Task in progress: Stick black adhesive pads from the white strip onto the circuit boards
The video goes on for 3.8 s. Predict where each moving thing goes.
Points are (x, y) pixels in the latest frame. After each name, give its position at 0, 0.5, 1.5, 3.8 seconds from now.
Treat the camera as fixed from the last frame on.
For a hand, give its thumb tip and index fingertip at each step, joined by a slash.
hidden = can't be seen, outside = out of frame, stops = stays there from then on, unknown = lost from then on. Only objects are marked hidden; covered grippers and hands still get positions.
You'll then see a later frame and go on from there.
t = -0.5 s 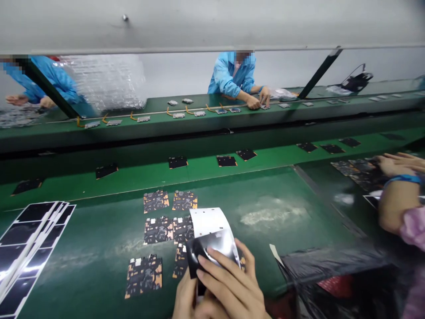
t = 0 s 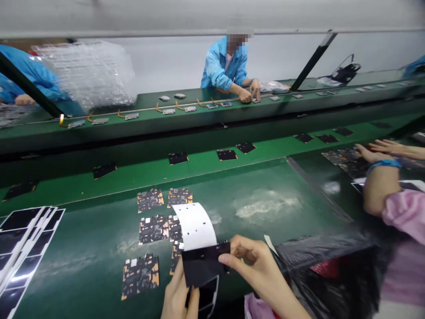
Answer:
white backing strip with black pads: (198, 244) (188, 249) (166, 261) hidden
black adhesive pad: (205, 263) (228, 261) (228, 261) (202, 164)
right hand: (219, 255)/(233, 265) (233, 254)/(247, 264) (234, 255)/(247, 265) (207, 165)/(214, 159)

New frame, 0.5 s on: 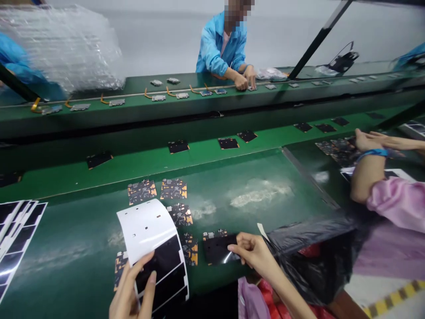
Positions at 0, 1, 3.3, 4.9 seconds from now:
white backing strip with black pads: (181, 240) (158, 253) hidden (185, 249)
black adhesive pad: (221, 249) (221, 249) (196, 154) (196, 154)
black adhesive pad: hidden (161, 264) hidden (189, 228)
black adhesive pad: hidden (168, 289) hidden (188, 270)
black adhesive pad: hidden (172, 310) hidden (187, 288)
right hand: (226, 243)/(240, 251) (227, 243)/(239, 252) (200, 155)/(208, 149) (198, 214)/(199, 222)

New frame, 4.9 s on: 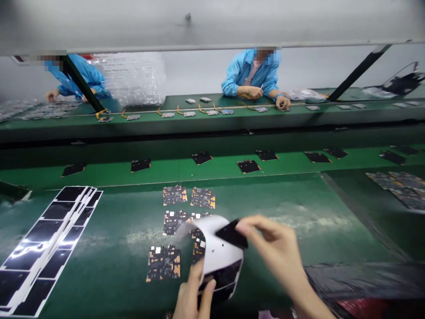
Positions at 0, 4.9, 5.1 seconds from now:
white backing strip with black pads: (219, 255) hidden (215, 234)
black adhesive pad: (232, 234) (252, 156) (252, 156)
black adhesive pad: (222, 276) hidden (213, 238)
black adhesive pad: (222, 294) hidden (217, 268)
right hand: (242, 222)/(241, 230) (221, 200)/(212, 197) (227, 227)/(227, 224)

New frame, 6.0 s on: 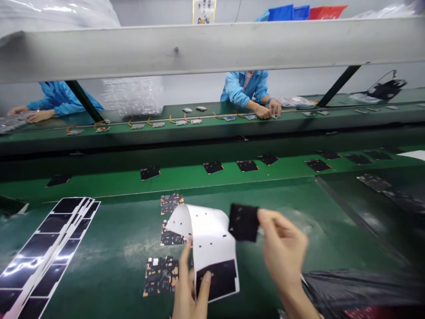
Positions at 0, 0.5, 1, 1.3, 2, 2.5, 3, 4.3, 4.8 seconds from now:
white backing strip with black pads: (211, 251) (195, 238) (171, 231) (142, 242) (135, 249) (135, 249) (134, 250) (132, 249) (153, 250)
black adhesive pad: (244, 222) (193, 251) (176, 242) (191, 217) (192, 224) (191, 224) (191, 224) (195, 226) (220, 201)
black adhesive pad: (218, 279) (206, 288) (174, 267) (157, 255) (149, 264) (148, 264) (148, 265) (145, 265) (164, 269)
black and orange circuit board: (205, 235) (205, 235) (205, 235) (205, 235) (205, 235) (205, 235) (205, 235) (200, 231) (221, 203)
left hand: (201, 269)/(186, 245) (187, 280)/(185, 268) (169, 271)/(181, 256) (147, 261)/(152, 245) (139, 267)/(137, 258) (138, 268)/(137, 261) (138, 267)/(136, 260) (136, 266)/(134, 258) unknown
right hand: (261, 220)/(255, 225) (222, 257)/(215, 228) (199, 242)/(207, 244) (210, 223)/(219, 225) (206, 228)/(216, 230) (206, 228)/(215, 231) (206, 229)/(215, 231) (208, 230)/(215, 231) (225, 220)/(222, 207)

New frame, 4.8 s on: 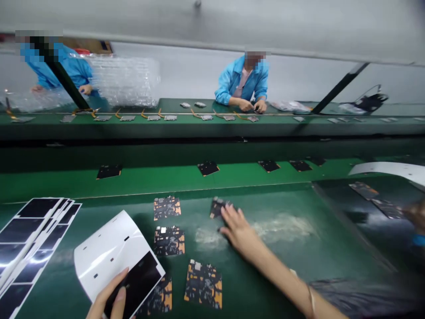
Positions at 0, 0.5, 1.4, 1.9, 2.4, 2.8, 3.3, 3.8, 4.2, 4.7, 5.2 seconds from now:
white backing strip with black pads: (144, 268) (172, 269) (202, 237) (195, 245) (185, 248) (175, 247) (194, 258) (159, 256) stops
black adhesive pad: (223, 209) (295, 182) stops
black adhesive pad: (157, 291) (183, 297) (215, 262) (210, 268) (263, 264) (176, 259) (200, 275) (223, 260) stops
black and orange circuit board: (223, 209) (295, 182) stops
black and orange circuit board: (203, 284) (203, 284) (203, 284) (203, 284) (203, 284) (201, 287) (213, 271) (223, 257) stops
right hand: (223, 225)/(220, 210) (221, 223)/(212, 204) (231, 305)/(213, 295) (221, 304)/(211, 306) (256, 283)/(251, 280) (210, 289)/(204, 262) (216, 275)/(219, 263) (230, 252)/(238, 258) stops

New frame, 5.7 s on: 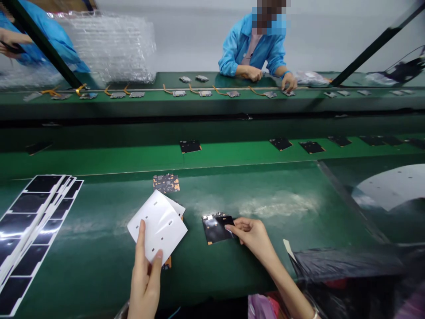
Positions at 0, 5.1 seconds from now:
black adhesive pad: (219, 229) (312, 143)
right hand: (225, 224)/(232, 231) (197, 291)/(197, 300)

